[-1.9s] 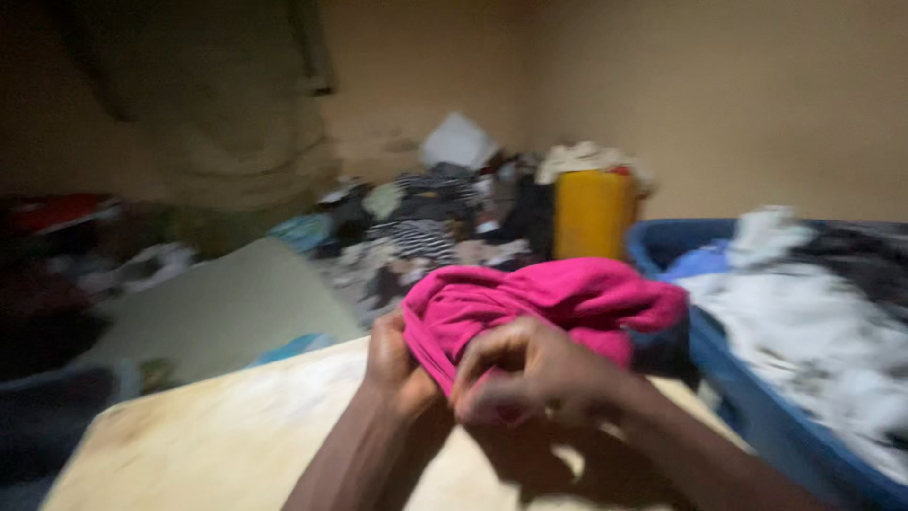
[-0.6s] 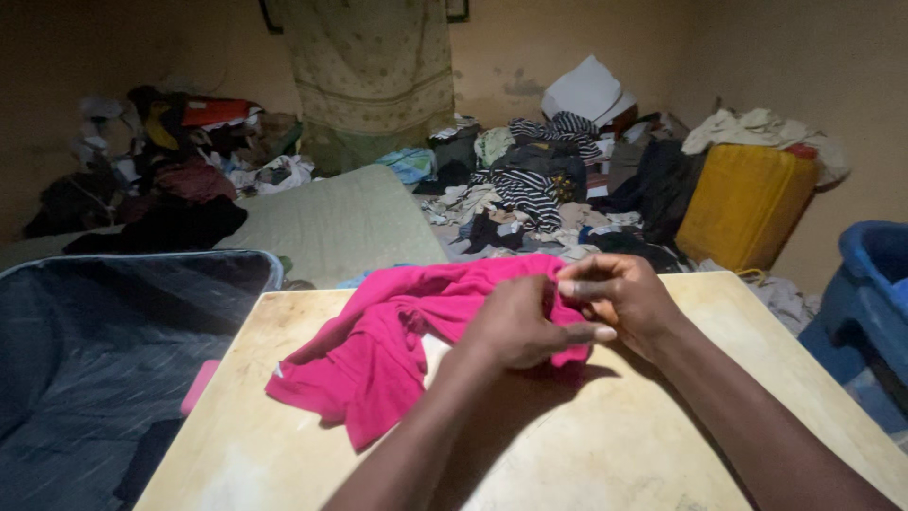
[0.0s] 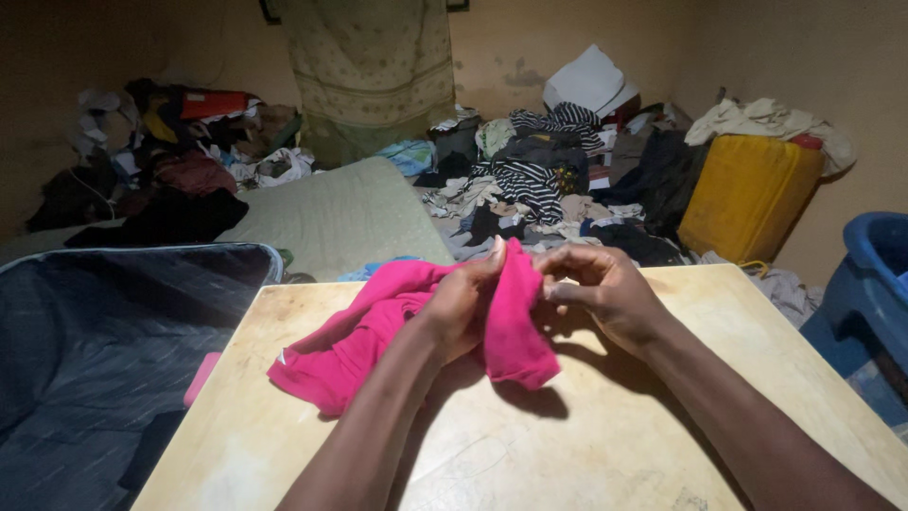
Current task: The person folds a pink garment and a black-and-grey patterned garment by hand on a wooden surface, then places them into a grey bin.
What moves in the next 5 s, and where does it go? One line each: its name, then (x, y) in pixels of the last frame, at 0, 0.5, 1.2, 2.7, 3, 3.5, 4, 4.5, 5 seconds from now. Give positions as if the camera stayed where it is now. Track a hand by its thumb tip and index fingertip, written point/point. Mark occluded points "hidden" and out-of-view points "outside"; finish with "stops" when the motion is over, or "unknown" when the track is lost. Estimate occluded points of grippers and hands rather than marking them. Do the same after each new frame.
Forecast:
pink garment: (404, 305) (400, 315) (502, 298) (658, 295) (631, 304) (733, 357) (580, 373) (533, 360) (537, 374)
left hand: (499, 240)/(543, 268) (516, 267)/(543, 292) (414, 226)/(437, 215) (674, 358)/(604, 282) (559, 294)/(568, 268) (710, 450)/(731, 401) (479, 250)/(511, 258) (456, 250)/(493, 251) (524, 290)/(520, 264)
right hand: (549, 293)/(538, 276) (579, 287)/(566, 270) (639, 273)/(629, 280) (712, 262)/(672, 260) (615, 252)/(583, 258) (575, 262)/(549, 267) (659, 231)/(624, 240) (704, 219)/(678, 175) (598, 260)/(598, 270)

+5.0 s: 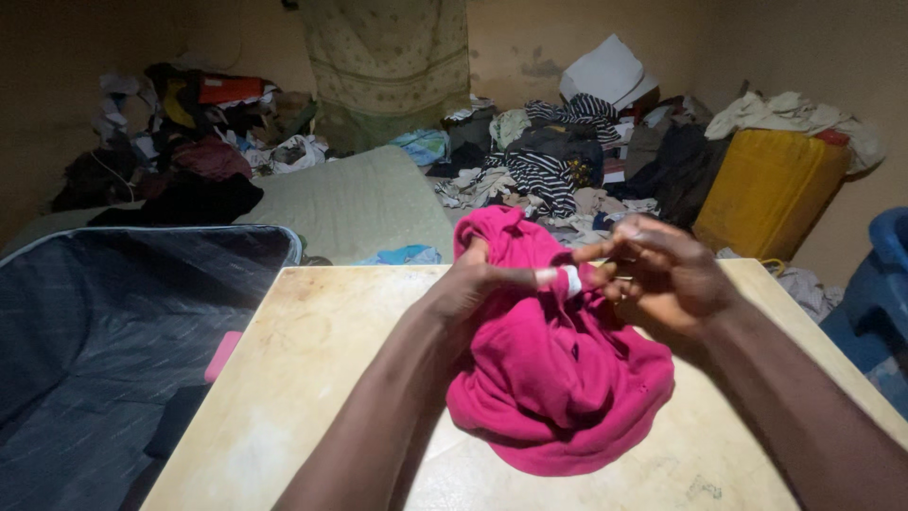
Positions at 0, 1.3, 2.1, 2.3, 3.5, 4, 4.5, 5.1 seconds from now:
pink garment: (550, 355) (538, 333) (564, 345) (565, 326) (551, 341) (519, 309) (555, 396) (599, 324)
left hand: (541, 270)/(536, 246) (479, 212)/(527, 227) (515, 219)/(582, 245) (497, 215)/(546, 221) (540, 233)/(523, 252) (677, 377)/(681, 358) (601, 297)/(594, 285) (420, 211)/(426, 234)
right hand: (615, 244)/(614, 254) (606, 222)/(573, 222) (588, 264)/(570, 268) (651, 212)/(627, 210) (633, 230)/(631, 249) (601, 251)/(592, 272) (568, 435)/(521, 383) (777, 260)/(766, 224)

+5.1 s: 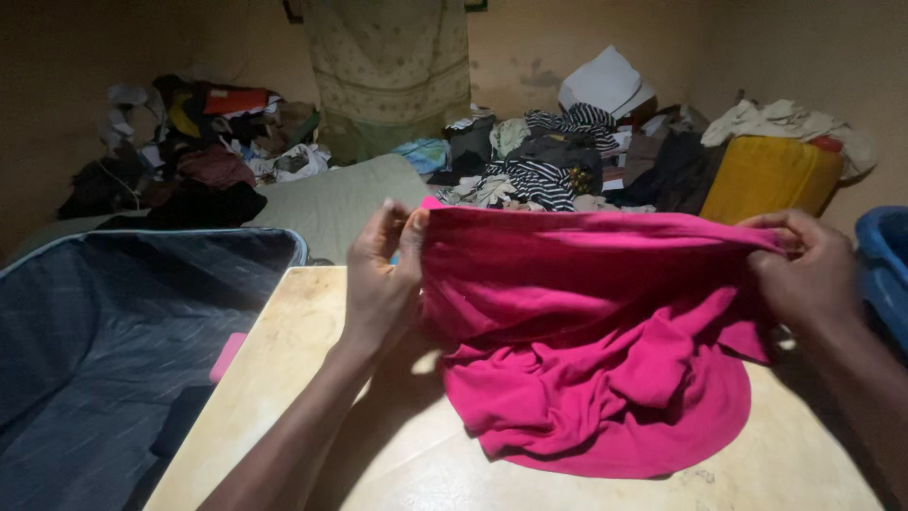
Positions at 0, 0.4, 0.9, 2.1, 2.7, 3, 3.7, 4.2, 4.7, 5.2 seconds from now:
pink garment: (593, 326) (600, 354) (558, 350) (568, 338) (530, 364) (434, 340) (432, 342) (501, 381) (520, 345) (522, 312)
left hand: (420, 219)/(426, 241) (431, 305)/(439, 272) (437, 276)/(462, 278) (328, 276)/(320, 282) (369, 296)/(366, 300) (567, 305)/(544, 291) (588, 313)/(575, 303) (530, 305)/(514, 300) (511, 397)/(488, 420) (410, 319)/(398, 342)
right hand: (761, 263)/(750, 229) (763, 273)/(751, 264) (657, 253)/(629, 261) (706, 423)/(706, 414) (606, 379)/(603, 380) (505, 456)/(499, 447) (621, 283)/(624, 291) (736, 221)/(732, 223) (764, 223)/(748, 235) (815, 227)/(781, 233)

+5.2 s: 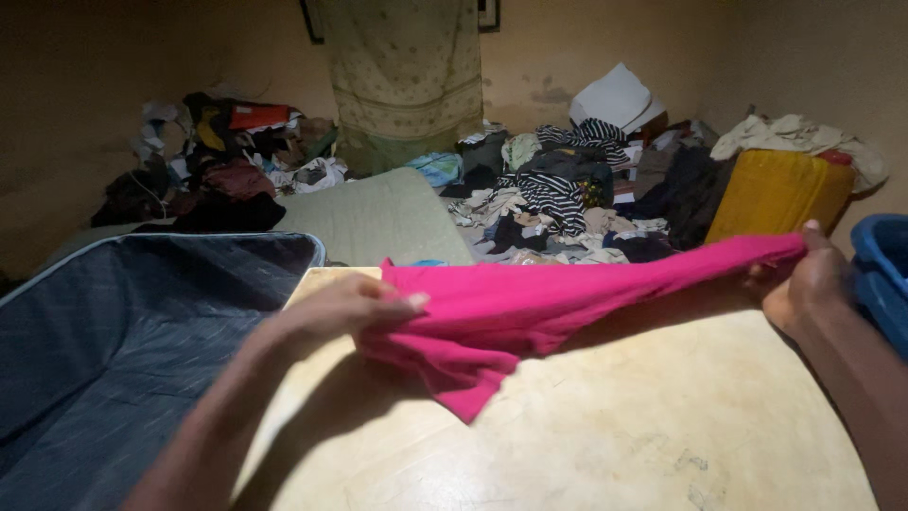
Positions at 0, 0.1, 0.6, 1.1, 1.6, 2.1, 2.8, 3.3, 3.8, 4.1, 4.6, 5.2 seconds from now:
pink garment: (525, 305) (523, 301) (515, 292) (534, 240) (515, 281) (552, 348) (526, 312) (521, 339) (520, 363) (527, 359) (525, 358) (536, 396)
left hand: (416, 307)/(405, 330) (386, 288)/(386, 298) (368, 317)/(382, 290) (342, 236)/(348, 223) (297, 258)/(316, 250) (289, 350)/(308, 374) (364, 304)/(350, 280) (332, 342)/(341, 333) (311, 343)/(302, 322) (409, 374)/(408, 340) (406, 391)/(401, 339) (383, 309)/(347, 299)
right hand: (816, 226)/(783, 232) (813, 223)/(790, 237) (775, 218)/(746, 231) (779, 204)/(756, 205) (826, 230)/(812, 247) (856, 285)/(835, 309) (677, 274)/(704, 259) (671, 336)/(688, 298) (582, 353)/(559, 319) (464, 386)/(441, 346) (622, 349)/(623, 297) (675, 329)/(697, 313)

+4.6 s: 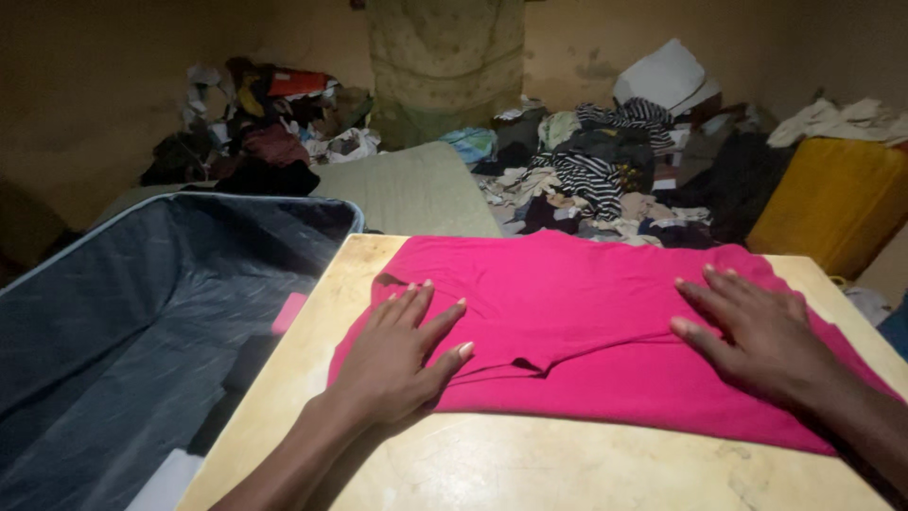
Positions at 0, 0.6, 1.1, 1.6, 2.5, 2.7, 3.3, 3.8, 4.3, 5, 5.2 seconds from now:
pink garment: (582, 329) (589, 368) (608, 361) (603, 281) (607, 311) (606, 316) (580, 325) (618, 314) (614, 315) (602, 313) (635, 309)
left hand: (469, 349)/(461, 301) (445, 272)/(407, 261) (456, 234)/(441, 249) (423, 163)/(411, 170) (394, 293)/(399, 300) (387, 314)/(389, 316) (396, 319)/(391, 313) (421, 294)/(419, 287) (379, 286)/(375, 286) (431, 264)/(410, 268) (492, 245)/(465, 242)
right hand: (680, 329)/(683, 278) (739, 313)/(762, 300) (789, 273)/(793, 274) (794, 181)/(792, 169) (887, 299)/(872, 287) (887, 289)/(873, 284) (778, 287)/(783, 254) (524, 315)/(518, 303) (531, 284)/(526, 271) (485, 306)/(472, 300) (509, 257)/(493, 265)

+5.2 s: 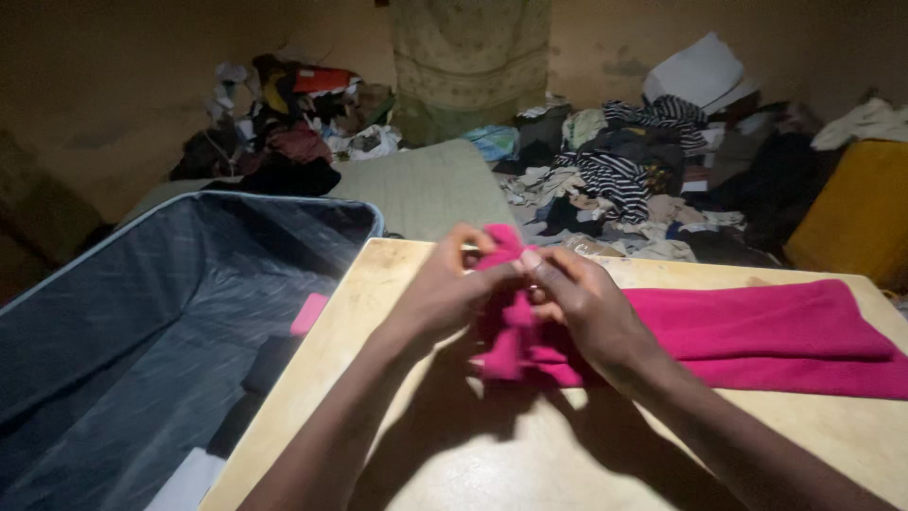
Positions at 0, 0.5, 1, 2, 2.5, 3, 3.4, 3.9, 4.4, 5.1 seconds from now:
pink garment: (674, 334) (733, 330) (743, 328) (741, 325) (723, 320) (727, 329) (751, 329) (756, 317) (766, 327) (771, 318)
left hand: (518, 257)/(488, 251) (599, 279)/(596, 273) (597, 288)/(582, 297) (582, 351)/(579, 302) (563, 358)/(564, 329) (561, 331)/(524, 319) (595, 328)/(521, 262) (675, 370)/(675, 280) (733, 388)/(721, 316) (626, 347)/(672, 312)
right hand: (536, 271)/(518, 277) (622, 263)/(615, 249) (614, 292)/(623, 261) (623, 369)/(608, 333) (644, 363)/(617, 323) (600, 357)/(598, 289) (624, 334)/(619, 304) (718, 263)/(686, 275) (700, 288)/(716, 260) (650, 381)/(703, 288)

